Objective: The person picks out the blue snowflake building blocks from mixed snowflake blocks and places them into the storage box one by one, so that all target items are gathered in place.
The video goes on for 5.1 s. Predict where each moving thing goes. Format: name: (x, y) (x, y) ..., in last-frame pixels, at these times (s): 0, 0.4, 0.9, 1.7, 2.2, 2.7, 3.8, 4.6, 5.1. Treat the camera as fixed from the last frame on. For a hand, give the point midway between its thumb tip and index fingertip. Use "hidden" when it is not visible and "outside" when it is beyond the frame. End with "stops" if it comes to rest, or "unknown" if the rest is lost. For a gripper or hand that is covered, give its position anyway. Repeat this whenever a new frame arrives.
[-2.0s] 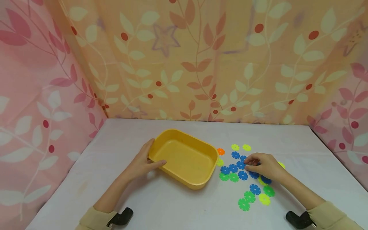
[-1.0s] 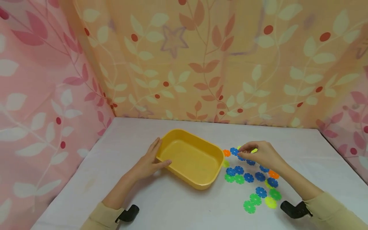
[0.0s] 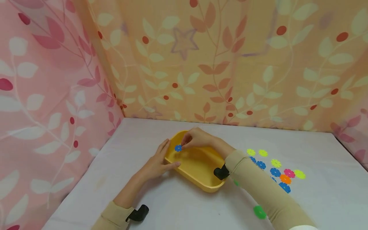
blue snowflake block: (178, 148) (173, 157) stops
blue snowflake block: (252, 160) (252, 160) (252, 160) (252, 160) (252, 160) (252, 160) (236, 143) (190, 131) (181, 143)
right hand: (181, 148) (177, 156) (176, 157) (212, 139) (246, 155) (255, 160) (240, 145) (193, 132) (183, 144)

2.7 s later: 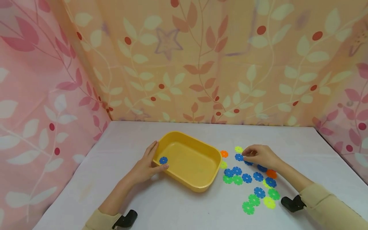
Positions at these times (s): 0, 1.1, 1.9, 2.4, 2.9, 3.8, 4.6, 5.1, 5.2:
blue snowflake block: (239, 157) (223, 141) (176, 131) (168, 145) (169, 153) stops
right hand: (242, 157) (227, 143) (180, 133) (171, 145) (171, 153) (180, 132) (235, 156) (242, 170) (242, 170)

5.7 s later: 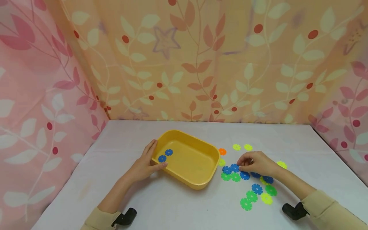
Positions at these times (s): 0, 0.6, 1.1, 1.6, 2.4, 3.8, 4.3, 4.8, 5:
blue snowflake block: (235, 168) (235, 165) (216, 143) (182, 145) (175, 148) stops
right hand: (238, 168) (239, 166) (221, 146) (186, 147) (177, 149) (225, 144) (231, 167) (231, 171) (230, 171)

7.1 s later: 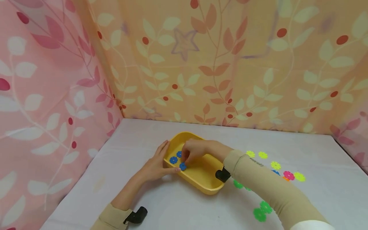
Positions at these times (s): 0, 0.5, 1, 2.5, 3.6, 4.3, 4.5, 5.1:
blue snowflake block: (259, 184) (259, 184) (259, 184) (260, 183) (193, 160) stops
right hand: (183, 164) (182, 167) (192, 150) (265, 185) (196, 162) (193, 162) (193, 162) (229, 148)

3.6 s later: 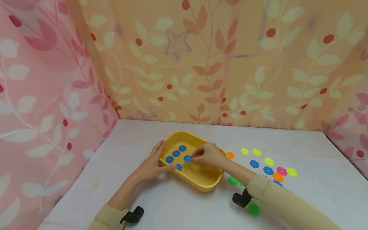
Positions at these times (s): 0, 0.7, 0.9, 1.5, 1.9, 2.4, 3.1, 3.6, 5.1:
blue snowflake block: (254, 164) (254, 164) (254, 164) (254, 164) (254, 164) (254, 164) (255, 164) (254, 164) (194, 158)
right hand: (191, 160) (187, 161) (188, 160) (222, 146) (252, 154) (260, 165) (259, 165) (258, 165) (195, 159)

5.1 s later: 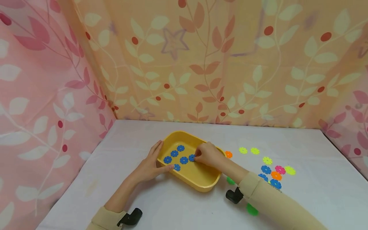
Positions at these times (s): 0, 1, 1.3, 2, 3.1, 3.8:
blue snowflake block: (263, 178) (263, 178) (263, 178) (263, 178) (259, 176) (217, 162)
right hand: (194, 159) (215, 148) (243, 155) (268, 180) (264, 179) (222, 165)

